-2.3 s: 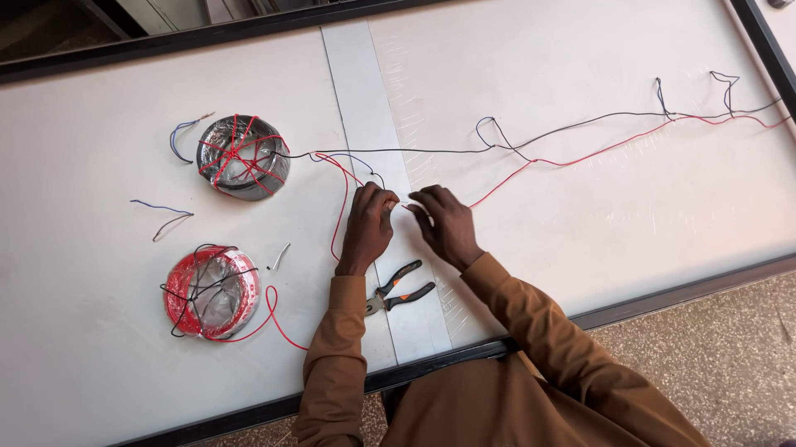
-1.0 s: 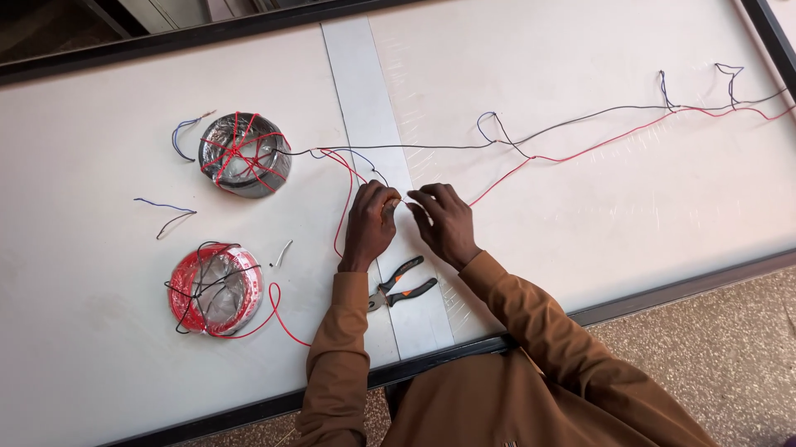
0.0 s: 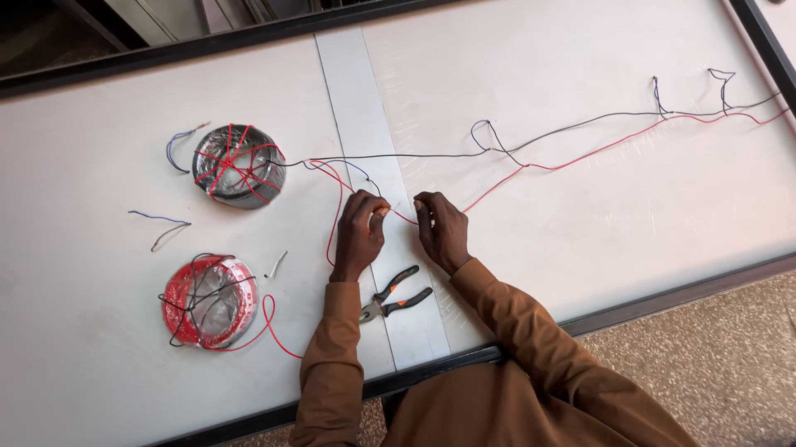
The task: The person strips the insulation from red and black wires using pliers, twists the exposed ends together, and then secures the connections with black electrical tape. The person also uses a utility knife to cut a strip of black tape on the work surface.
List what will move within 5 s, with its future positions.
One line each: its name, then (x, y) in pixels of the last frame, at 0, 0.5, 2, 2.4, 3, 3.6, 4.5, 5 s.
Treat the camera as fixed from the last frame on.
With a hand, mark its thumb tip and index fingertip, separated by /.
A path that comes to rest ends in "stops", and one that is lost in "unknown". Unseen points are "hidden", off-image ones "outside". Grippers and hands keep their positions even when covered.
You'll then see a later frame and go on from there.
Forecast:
long red wire: (469, 209) (464, 209) (463, 216) (471, 218) (465, 221) (467, 217) (476, 211) (453, 215)
right hand: (418, 202)/(418, 200) (395, 217)/(393, 217) (397, 215)/(401, 214) (397, 209)/(396, 220) (392, 211)/(387, 223) (397, 211)/(397, 219) (422, 204)/(421, 212) (514, 230)/(507, 232)

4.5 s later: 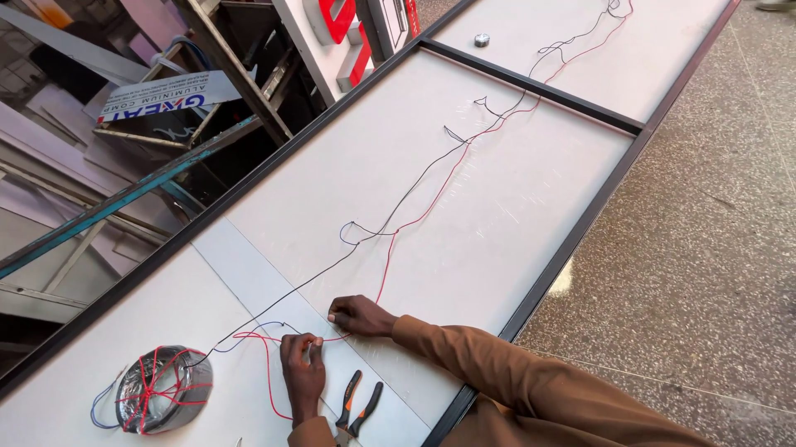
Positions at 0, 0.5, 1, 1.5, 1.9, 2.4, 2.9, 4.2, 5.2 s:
long red wire: (379, 292) (371, 305) (618, 19) stops
left hand: (318, 340)/(318, 341) (308, 346)/(303, 338) (432, 267)/(411, 261) (598, 162)/(591, 154) (665, 55)/(661, 54) (600, 7)/(587, 13) (581, 20)/(572, 27) outside outside
right hand: (329, 316)/(335, 322) (414, 287)/(413, 291) (538, 201)/(534, 202) (611, 147)/(601, 149) (680, 56)/(671, 58) (616, 12)/(610, 14) outside outside outside

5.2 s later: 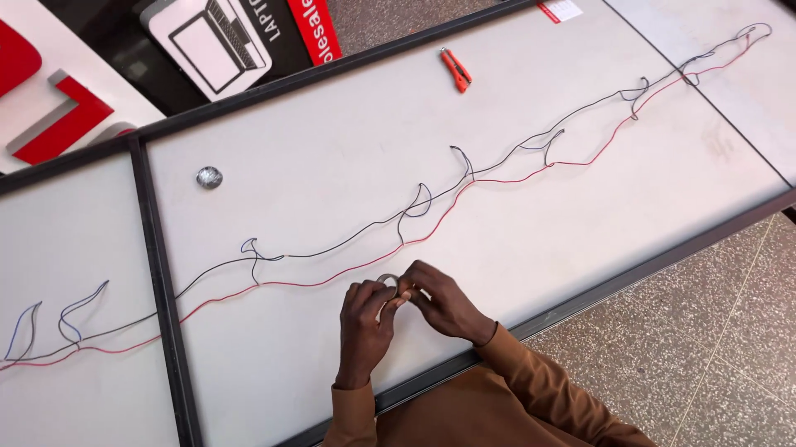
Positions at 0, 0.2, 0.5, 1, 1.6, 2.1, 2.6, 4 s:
roll of black electrical tape: (389, 286) (387, 295) (377, 306) (381, 301) (389, 297) (418, 302) (392, 307) (394, 294)
left hand: (396, 297)/(395, 293) (386, 304)/(384, 289) (382, 312)/(385, 310) (372, 308)/(376, 302) (371, 304)/(378, 305) (414, 316)/(410, 317) (385, 313)/(383, 318) (384, 303)/(385, 306)
right hand: (404, 289)/(404, 295) (396, 301)/(398, 308) (388, 312)/(387, 312) (387, 317)/(386, 308) (385, 314)/(394, 291) (410, 290)/(402, 284) (396, 310)/(381, 301) (397, 296)/(381, 283)

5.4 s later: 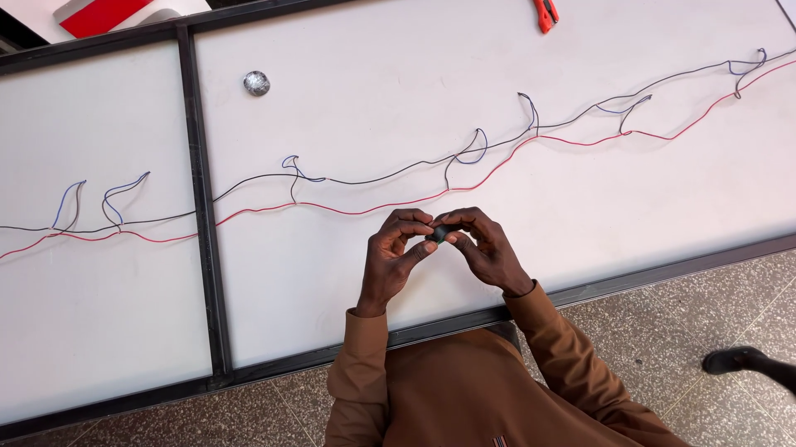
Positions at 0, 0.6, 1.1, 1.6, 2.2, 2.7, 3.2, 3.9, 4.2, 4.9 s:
roll of black electrical tape: (439, 233) (444, 249) (430, 240) (406, 235) (426, 250) (450, 247) (481, 223) (509, 207) (562, 187) (571, 188)
strip of black tape: hidden hidden hidden hidden (376, 227) (373, 228) (366, 221) (359, 222) (381, 217) (401, 220)
left hand: (435, 243)/(430, 231) (438, 250)/(434, 245) (419, 233)/(418, 228) (389, 217)/(390, 219) (333, 199)/(333, 200) (294, 206)/(293, 206) (256, 209)/(256, 210) (207, 236)/(207, 237) (201, 244)/(204, 248) (241, 248)/(237, 249)
right hand: (448, 235)/(445, 222) (444, 237)/(434, 230) (434, 241)/(434, 227) (408, 256)/(404, 244) (441, 266)/(432, 254) (464, 249)/(459, 257) (475, 224)/(490, 228) (523, 213)/(523, 209) (572, 189)/(562, 195) (548, 188)/(571, 187)

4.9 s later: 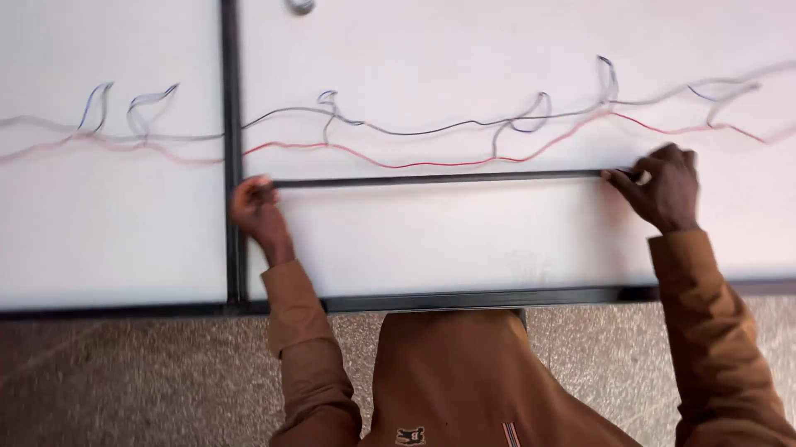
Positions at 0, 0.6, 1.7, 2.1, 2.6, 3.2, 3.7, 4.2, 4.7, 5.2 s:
roll of black electrical tape: (632, 175) (643, 180) (637, 181) (630, 184) (626, 176) (650, 172) (678, 175) (698, 163) (712, 155) (761, 155)
strip of black tape: (438, 179) (465, 186) (444, 187) (430, 189) (411, 187) stops
left hand: (266, 180)/(262, 180) (307, 190)/(305, 190) (380, 209)/(338, 184) (477, 217)/(436, 181) (623, 217)/(576, 177) (639, 217)/(593, 176) (670, 213)/(631, 170) (674, 208)/(631, 165) (729, 199)/(671, 159) (770, 199)/(723, 152)
right hand: (606, 171)/(632, 174) (615, 180)/(641, 185) (611, 178)/(634, 187) (609, 179)/(628, 187) (606, 178)/(620, 181) (641, 168)/(642, 170) (673, 176)/(664, 173) (682, 170)/(686, 165) (707, 159)/(702, 152) (767, 157)/(746, 158)

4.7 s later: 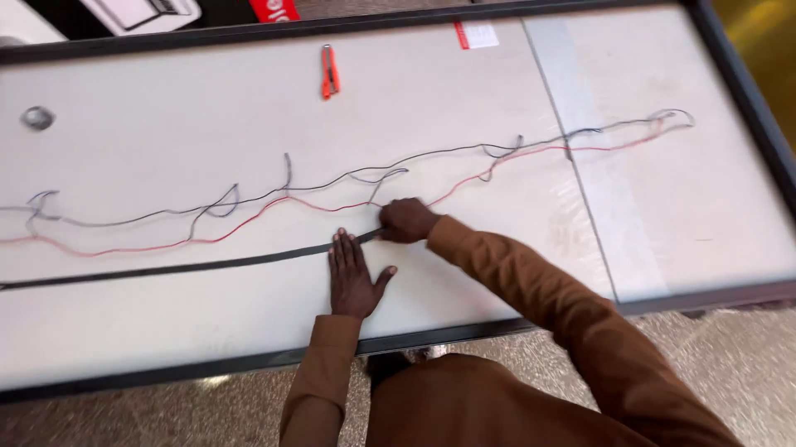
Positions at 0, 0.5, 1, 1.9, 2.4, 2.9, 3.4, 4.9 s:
roll of black electrical tape: (389, 228) (402, 228) (456, 222) (476, 209) (521, 193) (550, 193) (555, 190) (574, 232)
left hand: (398, 266)/(353, 235) (431, 264)/(393, 226) (449, 262)/(419, 223) (496, 239)/(451, 212) (523, 238)/(484, 206) (536, 238)/(501, 203) (571, 231)/(537, 192) (569, 234)/(576, 215)
right hand: (380, 233)/(386, 227) (400, 230)/(396, 231) (448, 228)/(444, 224) (469, 211)/(455, 202) (521, 202)/(509, 192) (538, 200)/(536, 183) (546, 192)/(540, 180) (569, 238)/(554, 216)

